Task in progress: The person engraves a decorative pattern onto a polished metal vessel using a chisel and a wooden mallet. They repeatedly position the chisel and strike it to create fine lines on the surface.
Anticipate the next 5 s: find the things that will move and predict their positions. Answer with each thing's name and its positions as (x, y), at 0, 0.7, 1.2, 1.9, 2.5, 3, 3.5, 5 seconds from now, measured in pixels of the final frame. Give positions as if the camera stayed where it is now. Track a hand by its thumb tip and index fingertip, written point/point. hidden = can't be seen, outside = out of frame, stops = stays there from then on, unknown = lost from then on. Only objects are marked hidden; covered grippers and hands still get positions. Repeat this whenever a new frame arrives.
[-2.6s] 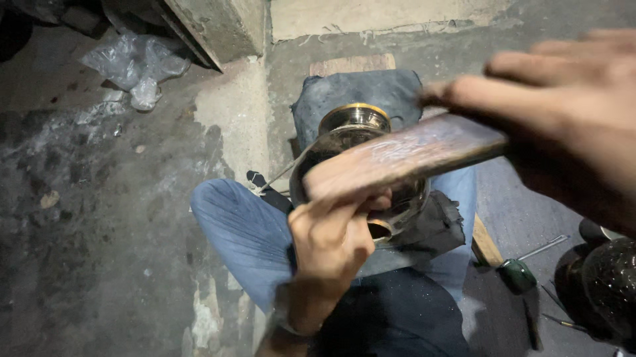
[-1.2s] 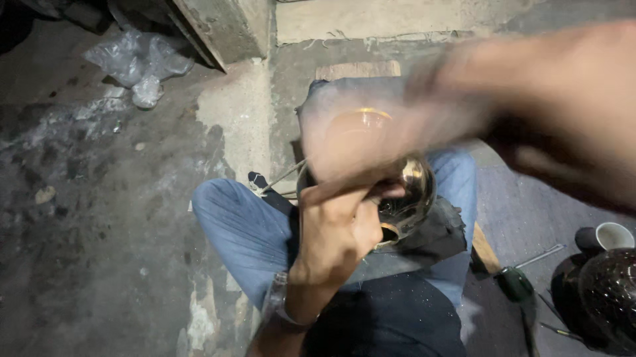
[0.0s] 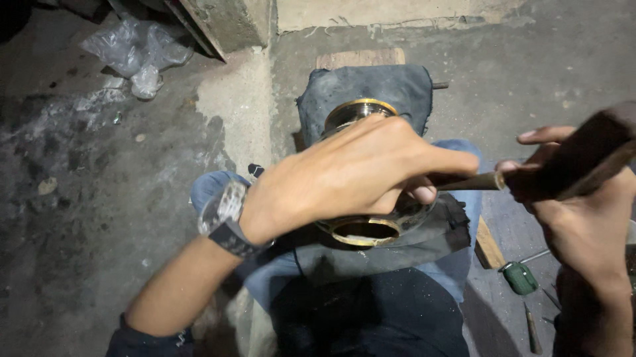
flat wooden mallet stick: (581, 159) (592, 153) (578, 134) (382, 150) (583, 176) (529, 215) (560, 252) (556, 137)
slim metal chisel: (459, 182) (440, 173) (427, 173) (373, 152) (323, 133) (471, 234) (466, 244) (416, 172)
left hand: (398, 187)/(466, 171) (413, 185)/(441, 163) (392, 187)/(422, 166) (359, 182)/(366, 183) (341, 159)/(338, 140) (438, 214)/(490, 222) (444, 223)/(466, 234) (372, 184)/(418, 159)
right hand: (513, 175)/(535, 147) (526, 160)/(531, 140) (526, 153)/(518, 128) (453, 133)/(392, 99) (508, 193)/(520, 159) (480, 225)/(495, 207) (537, 223)/(542, 226) (536, 150)/(524, 100)

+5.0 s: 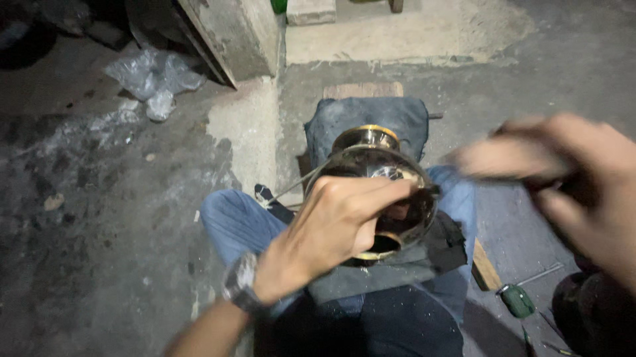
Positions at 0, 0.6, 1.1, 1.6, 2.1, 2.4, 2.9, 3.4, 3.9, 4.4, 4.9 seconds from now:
flat wooden mallet stick: (542, 164) (423, 166) (409, 161) (439, 168) (518, 141) (501, 190) (511, 116) (410, 120) (424, 93) (416, 146) (427, 152)
slim metal chisel: (417, 192) hidden hidden hidden (301, 217) (332, 185) (362, 160) (363, 171) (374, 175) hidden hidden
left hand: (377, 203)/(419, 180) (360, 209)/(366, 205) (363, 211)/(358, 204) (359, 231)/(345, 225) (323, 219)/(305, 203) (351, 192)/(343, 165) (371, 171)/(373, 158) (362, 178)/(369, 168) (369, 184)/(377, 173) (368, 191)/(377, 179) (364, 203)/(372, 190)
right hand: (525, 175)/(512, 131) (469, 138)/(390, 110) (444, 142)/(348, 126) (384, 212)/(294, 172) (515, 159)/(495, 121) (473, 182)/(485, 181) (498, 137)/(510, 124) (446, 104)/(405, 65) (459, 120)/(431, 75) (460, 130)/(429, 97) (479, 146)/(430, 102)

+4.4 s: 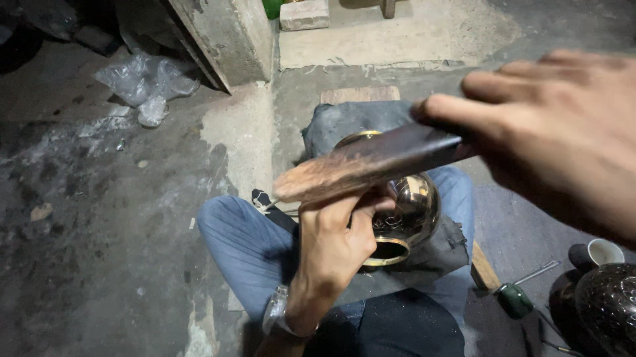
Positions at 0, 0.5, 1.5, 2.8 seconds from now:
flat wooden mallet stick: (417, 149) (429, 155) (414, 149) (348, 177)
left hand: (371, 194)/(379, 182) (366, 207)/(375, 194) (360, 204)/(349, 199) (370, 200)/(359, 194)
right hand: (461, 133)/(430, 101) (481, 148)/(431, 105) (458, 150)/(424, 92) (427, 137)/(340, 119)

